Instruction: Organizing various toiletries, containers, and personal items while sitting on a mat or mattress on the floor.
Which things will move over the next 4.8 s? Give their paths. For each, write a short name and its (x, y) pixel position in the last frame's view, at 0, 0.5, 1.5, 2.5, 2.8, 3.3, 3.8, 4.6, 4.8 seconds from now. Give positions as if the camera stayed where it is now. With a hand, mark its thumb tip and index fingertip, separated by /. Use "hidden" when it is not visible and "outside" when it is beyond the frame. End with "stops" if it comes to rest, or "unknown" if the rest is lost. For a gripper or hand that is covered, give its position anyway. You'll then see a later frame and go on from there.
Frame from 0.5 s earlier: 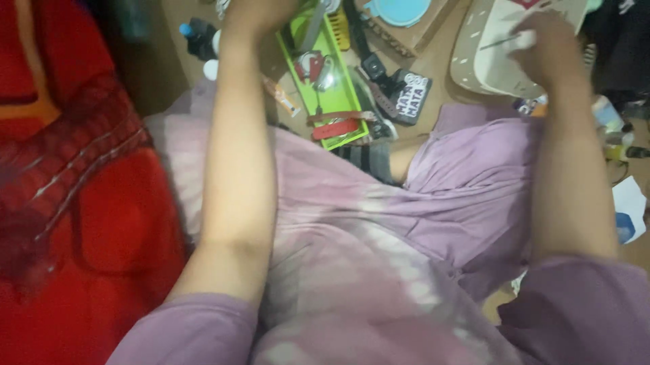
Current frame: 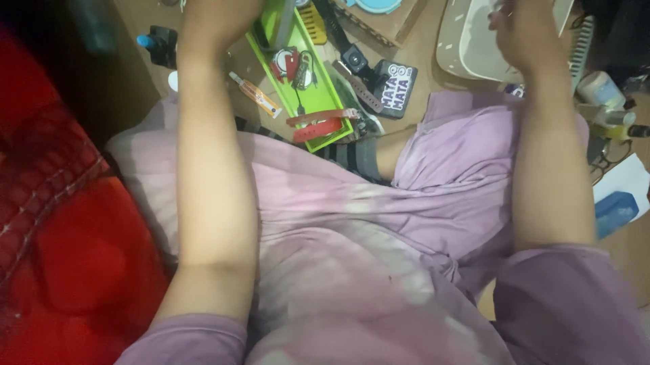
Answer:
thin metal stick tool: hidden hidden hidden (546, 85) (545, 94) (544, 111) (540, 130) (514, 108) (516, 109)
white perforated plastic basket: (487, 39) (487, 39) (499, 64) (486, 62) (490, 65) (490, 68) (492, 63) (488, 64) (486, 64)
right hand: (497, 23)/(496, 24) (596, 55)/(590, 49) (540, 70)/(535, 64) (525, 80)/(524, 71) (549, 64)/(560, 58) (515, 120)/(507, 105) (508, 127)/(500, 113) (497, 112)/(497, 100) (493, 111)/(502, 102)

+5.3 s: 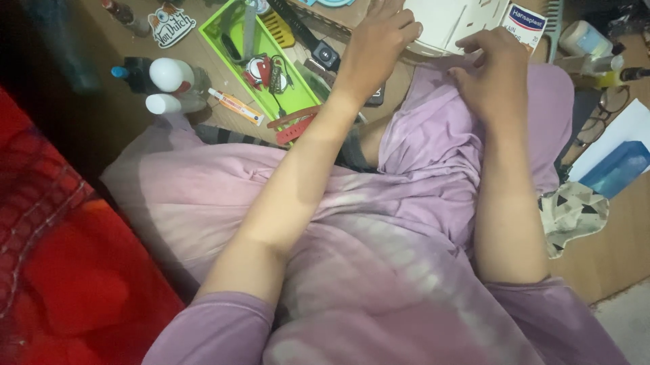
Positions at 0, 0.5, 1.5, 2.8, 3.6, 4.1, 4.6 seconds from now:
white perforated plastic basket: (455, 25) (457, 17) outside stops
left hand: (402, 39)/(414, 31) (411, 36)/(418, 30) outside outside outside outside outside
right hand: (453, 78)/(463, 52) outside (342, 62)/(349, 56) outside outside outside outside

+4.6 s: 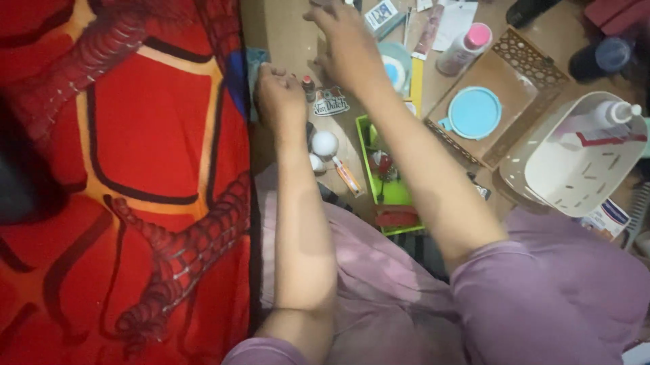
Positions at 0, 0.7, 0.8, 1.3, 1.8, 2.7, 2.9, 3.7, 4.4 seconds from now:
clear roll-on bottle with white cap and red label: (325, 145) (323, 136) (333, 126) (567, 162) (596, 211) (577, 315) (599, 217) (537, 340) (641, 309)
left hand: (288, 76)/(281, 73) (313, 110)/(298, 106) (310, 117)/(298, 117) (310, 96)/(296, 94) (558, 250)/(556, 210) (563, 340)/(614, 306) (569, 264)/(561, 235) (507, 307)/(530, 310) (575, 325)/(551, 329)
right hand: (317, 55)/(312, 13) (326, 151)/(317, 123) (331, 144)/(330, 115) (579, 171)/(613, 144) (591, 209)/(644, 197) (598, 358)/(579, 345) (636, 193)/(635, 201) outside outside

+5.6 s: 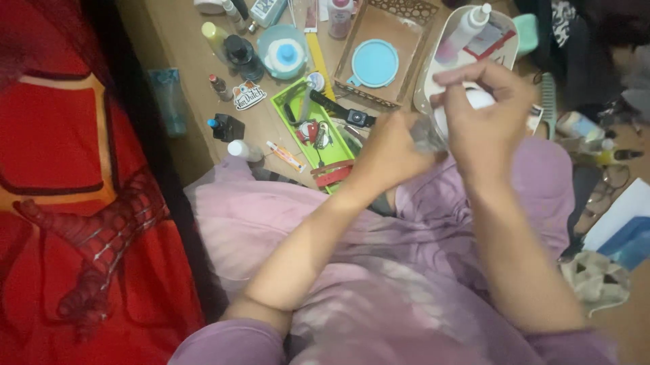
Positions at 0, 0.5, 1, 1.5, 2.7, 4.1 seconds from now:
clear roll-on bottle with white cap and red label: (449, 117) (446, 129) (438, 132) (460, 48) (444, 34) (444, 34)
small clear bottle with white cap: (245, 151) (245, 151) (245, 151) hidden (225, 136) (448, 60)
left hand: (447, 169)/(441, 138) (452, 176)/(454, 150) (436, 147)/(427, 122) (294, 58)/(273, 31) (224, 105)/(219, 100) (196, 54)/(181, 42)
right hand: (433, 92)/(430, 91) (432, 96)/(434, 89) (432, 139)/(454, 103) (443, 50)/(477, 31) (238, 148)/(226, 123) (429, 62)/(454, 58)

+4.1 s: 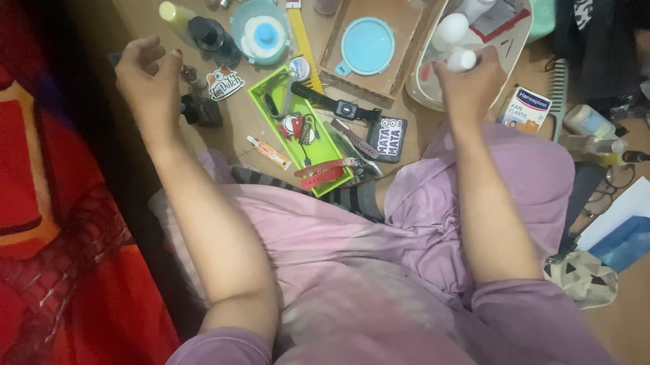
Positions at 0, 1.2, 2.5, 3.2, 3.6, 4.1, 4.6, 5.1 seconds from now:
small clear bottle with white cap: (459, 63) (445, 58) stops
small bottle with yellow cap: (176, 17) hidden (472, 66) (456, 67) (455, 67) (461, 65) (467, 63) (467, 63)
left hand: (175, 53)/(156, 39) outside (358, 41)/outside (162, 59)/(131, 37) (166, 59)/(139, 43) (165, 56)/(143, 46) (149, 51)/(127, 43) (120, 16)/(107, 10)
right hand: (436, 62)/(464, 58) (522, 73)/(532, 66) (452, 74)/(468, 68) (426, 88)/(443, 74) (429, 87)/(444, 80) (459, 47)/outside outside outside

